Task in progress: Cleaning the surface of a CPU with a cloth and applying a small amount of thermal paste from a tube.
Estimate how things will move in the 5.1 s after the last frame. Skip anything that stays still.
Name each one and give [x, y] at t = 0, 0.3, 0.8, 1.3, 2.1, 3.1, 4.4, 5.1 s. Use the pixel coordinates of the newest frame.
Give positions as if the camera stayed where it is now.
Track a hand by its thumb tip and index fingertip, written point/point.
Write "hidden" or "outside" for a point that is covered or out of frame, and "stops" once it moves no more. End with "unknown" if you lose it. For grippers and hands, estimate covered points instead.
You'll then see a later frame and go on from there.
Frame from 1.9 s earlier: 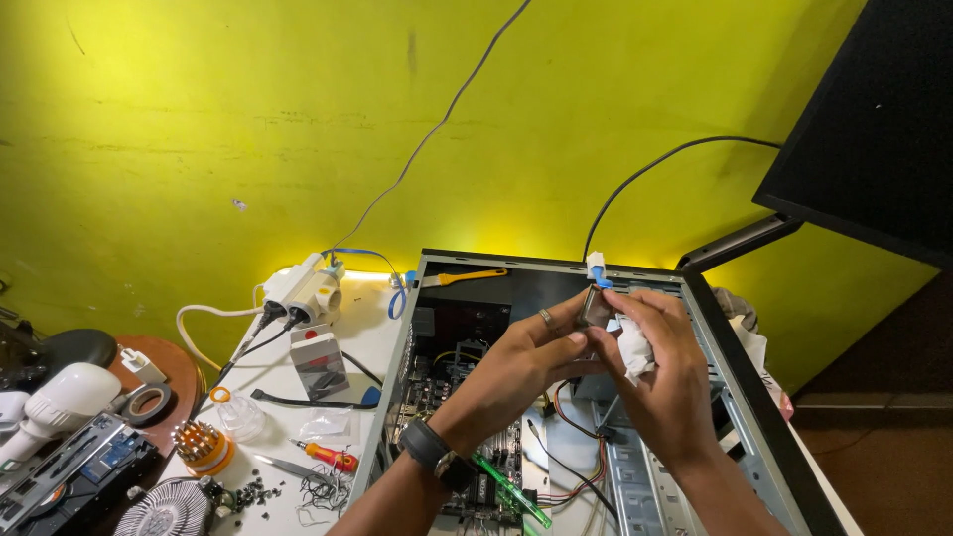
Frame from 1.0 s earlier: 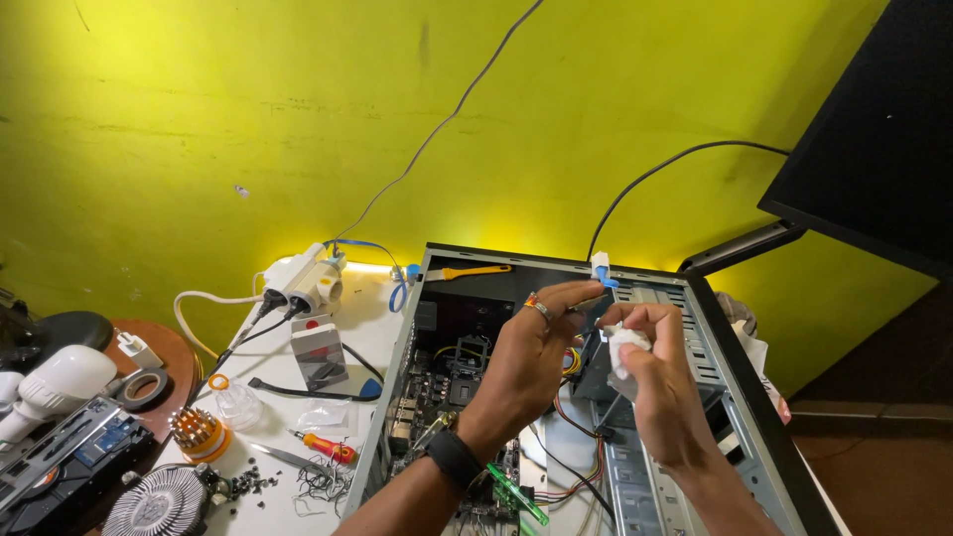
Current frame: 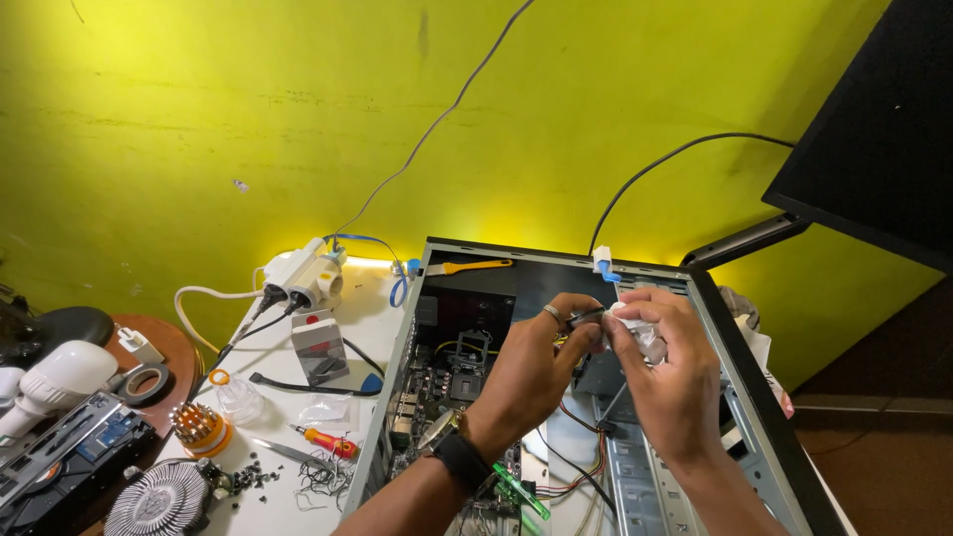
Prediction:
square CPU chip: [587, 316] [589, 319] [586, 319] [581, 317] [572, 297] [573, 300] [573, 294] [581, 309]
crumpled white cloth: [639, 333] [631, 334] [624, 330] [622, 332] [634, 326] [629, 326] [618, 336] [620, 324]
left hand: [597, 327]/[600, 312] [595, 335]/[595, 316] [593, 335]/[594, 316] [588, 332]/[592, 310] [573, 299]/[568, 285] [582, 314]/[582, 299] [583, 306]/[583, 293] [593, 318]/[591, 307]
right hand: [612, 325]/[617, 315] [602, 331]/[613, 314] [608, 330]/[607, 314] [596, 330]/[596, 314] [624, 321]/[618, 307] [618, 328]/[614, 313] [611, 330]/[605, 304] [610, 333]/[605, 308]

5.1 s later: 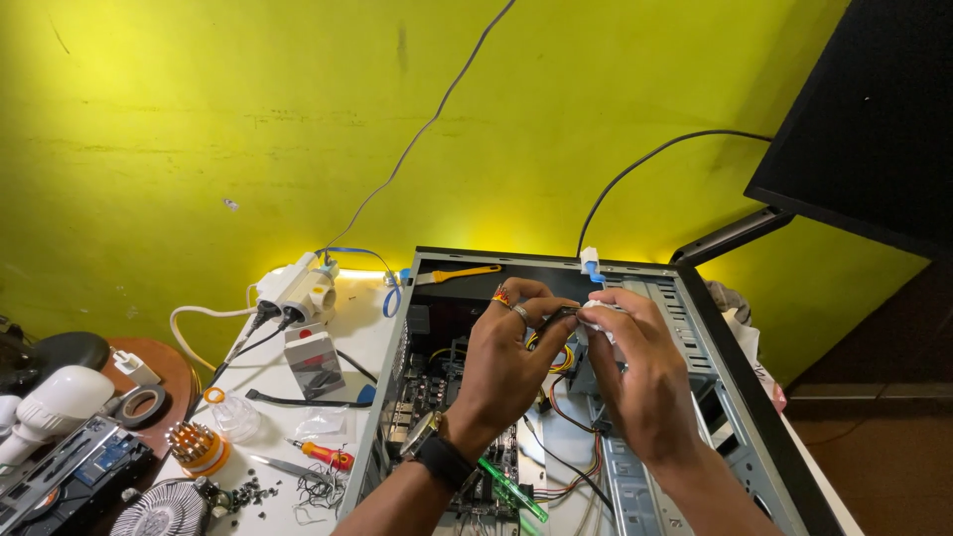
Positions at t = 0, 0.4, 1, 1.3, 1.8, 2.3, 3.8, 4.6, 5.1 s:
square CPU chip: [563, 311] [572, 308] [573, 308] [574, 308] [575, 309] [570, 315] [534, 295] [570, 338] [579, 339]
crumpled white cloth: [600, 325] [611, 332] [598, 325] [596, 325] [609, 327] [633, 333] [674, 403] [649, 386] hidden
left hand: [574, 320]/[573, 309] [572, 317]/[576, 305] [569, 323]/[579, 310] [570, 324]/[577, 312] [571, 319]/[577, 312] [569, 317]/[575, 312] [516, 288]/[561, 307] [546, 329]/[598, 347] [546, 326]/[601, 354]
right hand: [591, 334]/[586, 309] [597, 328]/[600, 310] [582, 340]/[582, 318] [586, 340]/[583, 318] [599, 337]/[594, 315] [598, 333]/[595, 300] [654, 353]/[688, 404] [582, 382]/[597, 321] [587, 371]/[607, 320]

